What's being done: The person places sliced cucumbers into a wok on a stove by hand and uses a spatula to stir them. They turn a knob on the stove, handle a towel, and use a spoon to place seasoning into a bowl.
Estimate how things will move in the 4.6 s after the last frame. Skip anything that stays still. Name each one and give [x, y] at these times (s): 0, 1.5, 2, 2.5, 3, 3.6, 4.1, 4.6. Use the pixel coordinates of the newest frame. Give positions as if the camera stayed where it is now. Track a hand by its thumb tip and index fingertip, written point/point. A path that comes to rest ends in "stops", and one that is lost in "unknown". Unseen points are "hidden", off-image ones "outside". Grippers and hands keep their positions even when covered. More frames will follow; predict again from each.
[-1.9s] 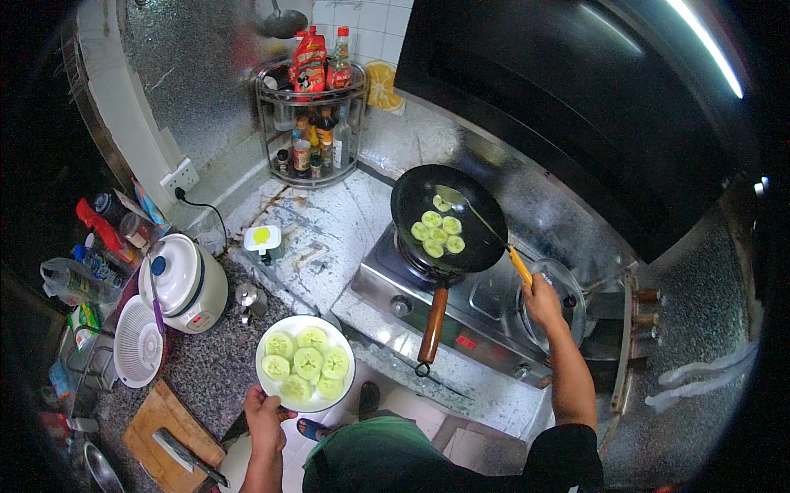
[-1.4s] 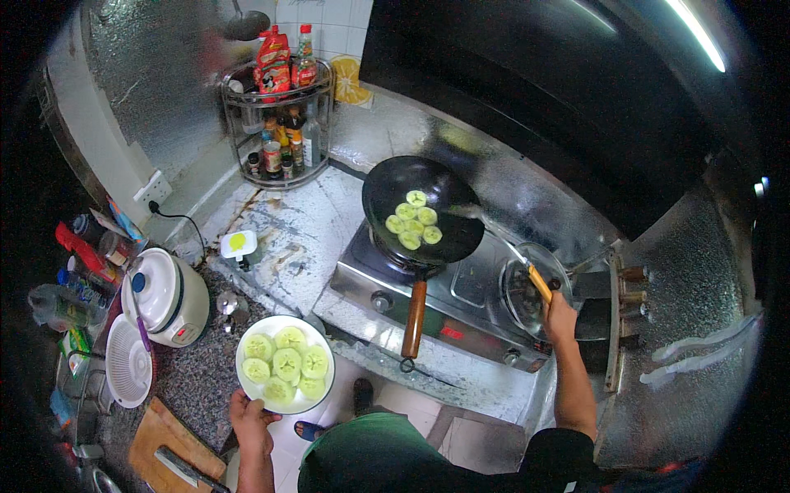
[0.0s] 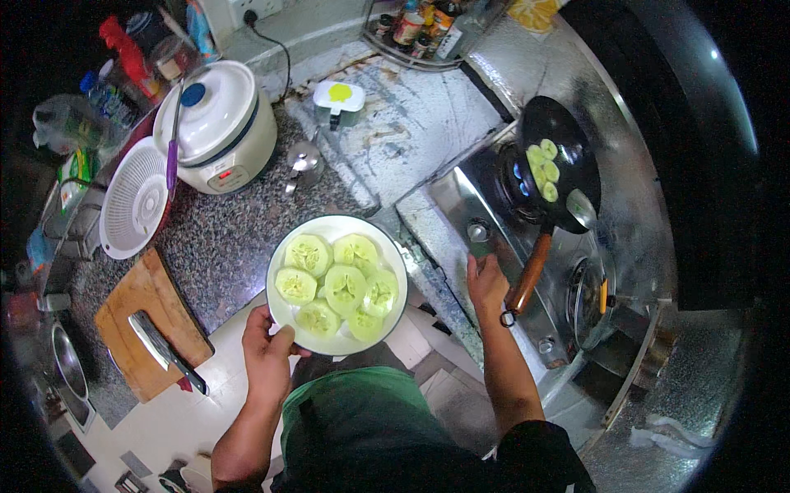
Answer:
white plate: [337, 285] [303, 291] [335, 281] [377, 261] [393, 251] [416, 231] [402, 240] [399, 244]
cucumber slice: [344, 287] [344, 287] [344, 278] [588, 184] [569, 161] stops
cucumber slice: [380, 292] [380, 292] [380, 292] [380, 292] [380, 292] [433, 249] [456, 230] [570, 181]
left hand: [288, 329]/[284, 307] [263, 332]/[258, 312] [288, 312]/[287, 290] [326, 297]/[325, 276] [354, 296]/[349, 278] [366, 268]/[362, 246] [353, 275]/[350, 257] [356, 282]/[354, 265]
right hand: [473, 260]/[483, 266] [437, 309]/[449, 311] [357, 312]/[353, 280] [598, 190]/[601, 188] [574, 159]/[578, 157] [498, 253]/[497, 224] [502, 236]/[498, 218] [583, 174]/[583, 173]

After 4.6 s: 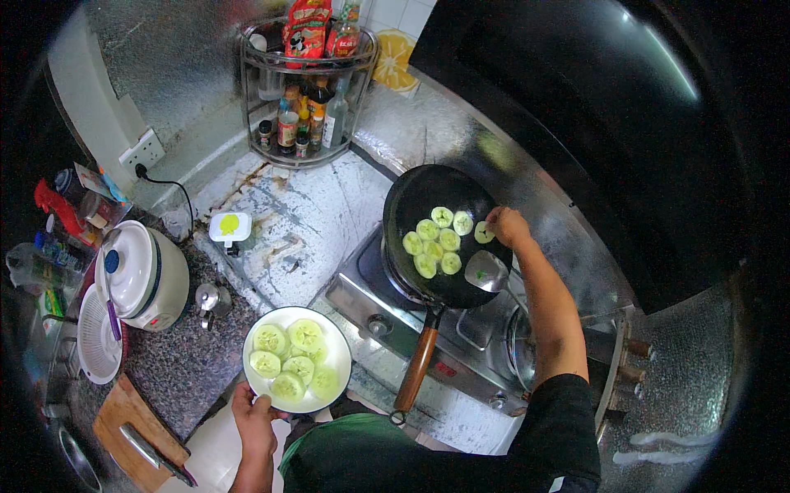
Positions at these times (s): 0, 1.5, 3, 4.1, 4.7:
cucumber slice: [484, 232] [468, 252] stops
cucumber slice: [286, 388] [286, 388] [292, 393] [412, 218] [416, 216]
cucumber slice: [265, 364] [451, 224] [424, 208] stops
right hand: [491, 225]/[493, 223] [461, 228]/[462, 219] [317, 392]/[295, 375] [417, 221]/[416, 218] [433, 218]/[424, 211]

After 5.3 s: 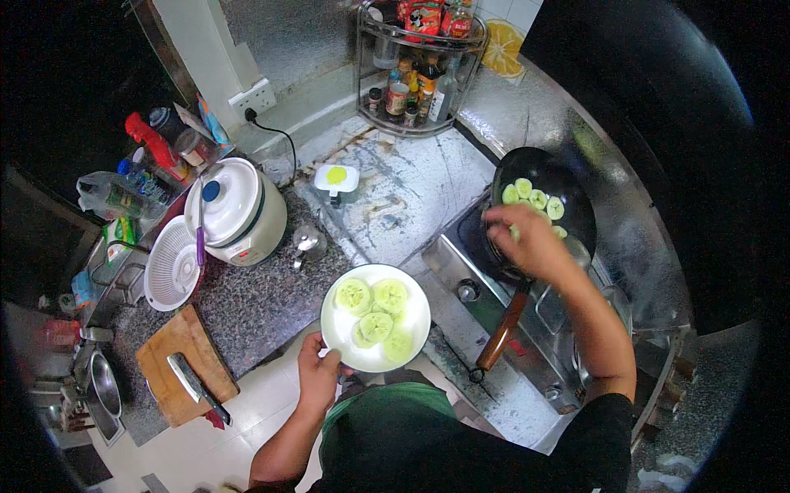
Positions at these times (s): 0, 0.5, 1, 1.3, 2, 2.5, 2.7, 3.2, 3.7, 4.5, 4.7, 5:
white plate: [375, 318] [403, 321] [400, 322] [396, 321] [401, 317] [409, 330] [416, 325] [419, 317] [408, 321] [407, 323] [406, 324] [399, 324]
cucumber slice: [390, 295] [418, 303] [504, 268] [543, 254] stops
cucumber slice: [353, 296] [353, 296] [353, 296] [353, 296] [353, 296] [395, 308] [408, 303] [498, 246] [510, 232] stops
cucumber slice: [377, 325] [377, 325] [377, 325] [377, 325] [377, 325] [377, 325] [377, 325] [377, 325] [377, 325] [409, 328] [430, 313] [525, 214]
left hand: [336, 352]/[334, 336] [358, 350]/[356, 332] [357, 350]/[357, 334] [355, 349]/[354, 335] [359, 346]/[356, 330] [368, 355]/[366, 339] [375, 349]/[374, 332] [375, 345]/[374, 328] [365, 349]/[361, 333] [365, 353]/[364, 334] [364, 352]/[363, 334] [358, 351]/[356, 336]
right hand: [494, 237]/[487, 216] [435, 324]/[427, 296] [519, 281]/[516, 268] [556, 258]/[554, 259] [437, 338]/[440, 311] [395, 325]/[405, 291] [410, 321]/[415, 296] [510, 257]/[506, 247] [519, 231]/[518, 230] [416, 350]/[412, 323] [436, 339]/[430, 322] [531, 222]/[532, 222]

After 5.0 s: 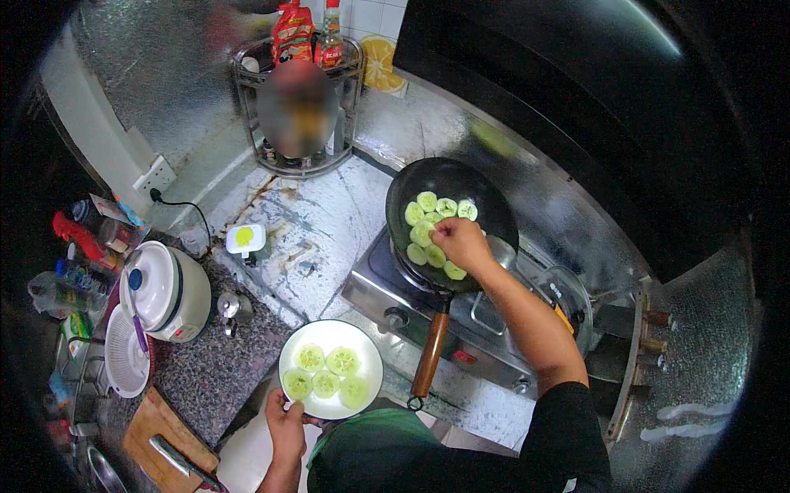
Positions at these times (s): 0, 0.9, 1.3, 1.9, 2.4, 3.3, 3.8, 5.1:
cucumber slice: [422, 233] [402, 228] stops
cucumber slice: [342, 361] [337, 357] [347, 365] [496, 204] [485, 219] stops
cucumber slice: [353, 392] [353, 392] [353, 392] [353, 392] [353, 392] [355, 381] [478, 280] hidden
right hand: [433, 237]/[436, 236] [352, 370]/[339, 342] [357, 368]/[354, 353] [506, 200]/[504, 196] [492, 199]/[493, 198] [359, 384]/[357, 367] [496, 284]/[495, 279] [330, 401]/[330, 379]

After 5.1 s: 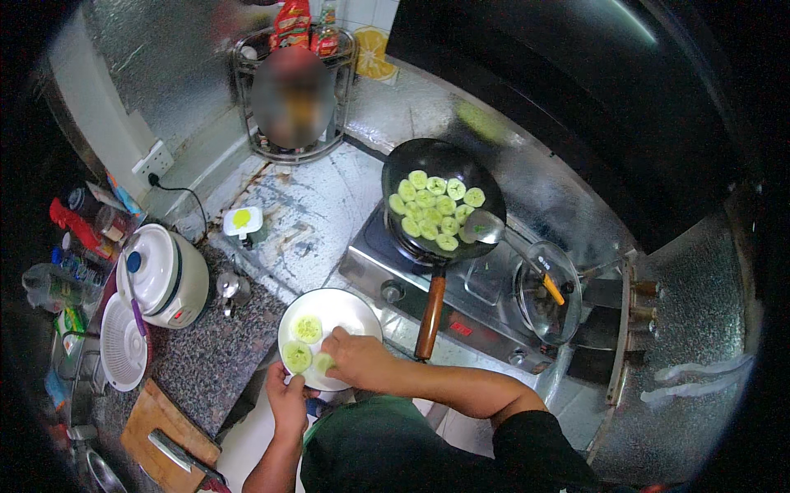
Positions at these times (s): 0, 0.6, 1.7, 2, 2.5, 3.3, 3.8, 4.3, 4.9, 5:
white plate: [330, 339] [333, 332] [335, 337] [341, 339] [331, 333] [320, 325] [340, 325] [326, 328] [234, 363] [230, 360]
cucumber slice: [325, 362] [483, 210] hidden hidden hidden hidden hidden hidden hidden hidden
cucumber slice: [296, 356] [296, 356] [319, 354] [312, 355] [447, 189] [435, 168] stops
cucumber slice: [307, 328] [307, 328] [307, 328] [307, 328] [307, 328] [307, 328] hidden hidden [326, 386] [320, 388]
left hand: [301, 377]/[294, 361] [302, 377]/[296, 366] [307, 378]/[301, 363] [308, 380]/[304, 364] [301, 378]/[295, 364] [302, 377]/[294, 363] [316, 364]/[310, 357] [291, 375]/[289, 361] [237, 395]/[229, 388] [232, 391]/[227, 385]
right hand: [332, 374]/[332, 352] [495, 212]/[495, 205] [341, 370]/[318, 361] [333, 371]/[317, 357] [464, 189]/[461, 185] [437, 173]/[441, 171] [338, 335]/[326, 314] [407, 327]/[393, 310] [341, 390]/[335, 380] [334, 395]/[330, 385]

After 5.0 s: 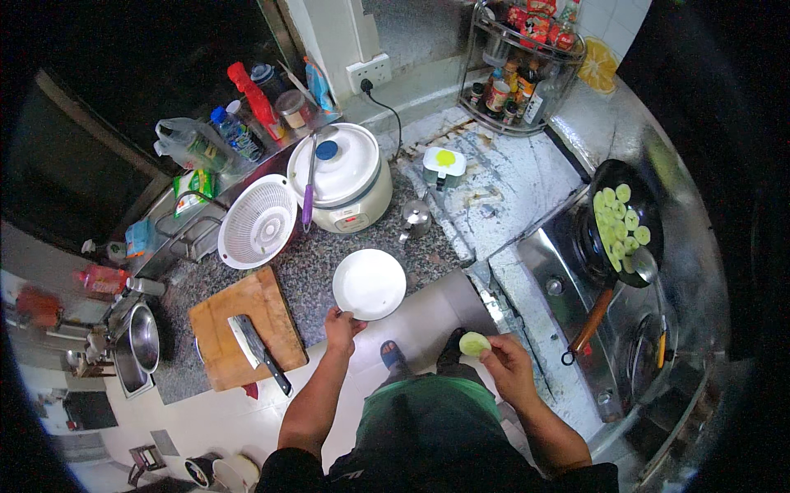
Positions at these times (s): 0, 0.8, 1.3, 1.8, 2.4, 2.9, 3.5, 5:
white plate: [369, 283] [352, 273] stops
metal spatula with yellow handle: [658, 304] [658, 304] [658, 304] [647, 295] [700, 317] [688, 310] [671, 283] [665, 270]
black wok with wooden handle: [626, 223] [626, 223] [626, 223] [626, 223] [626, 223] [626, 223] [617, 220] [613, 208]
cucumber slice: [474, 344] [504, 355] [556, 331] [595, 260] [613, 244] [623, 235] stops
left hand: [352, 313]/[346, 305] [395, 334]/[391, 319] [561, 340]/[559, 333] [601, 269]/[599, 259] [633, 246]/[629, 242] [607, 286]/[606, 270] [579, 331]/[572, 329] [557, 302]/[553, 296]
right hand: [483, 355]/[483, 344] [513, 368]/[507, 357] [620, 361]/[632, 346] [654, 352]/[659, 350] [655, 389]/[652, 392] [665, 383]/[679, 370] [683, 346]/[687, 318] [675, 331]/[680, 305]

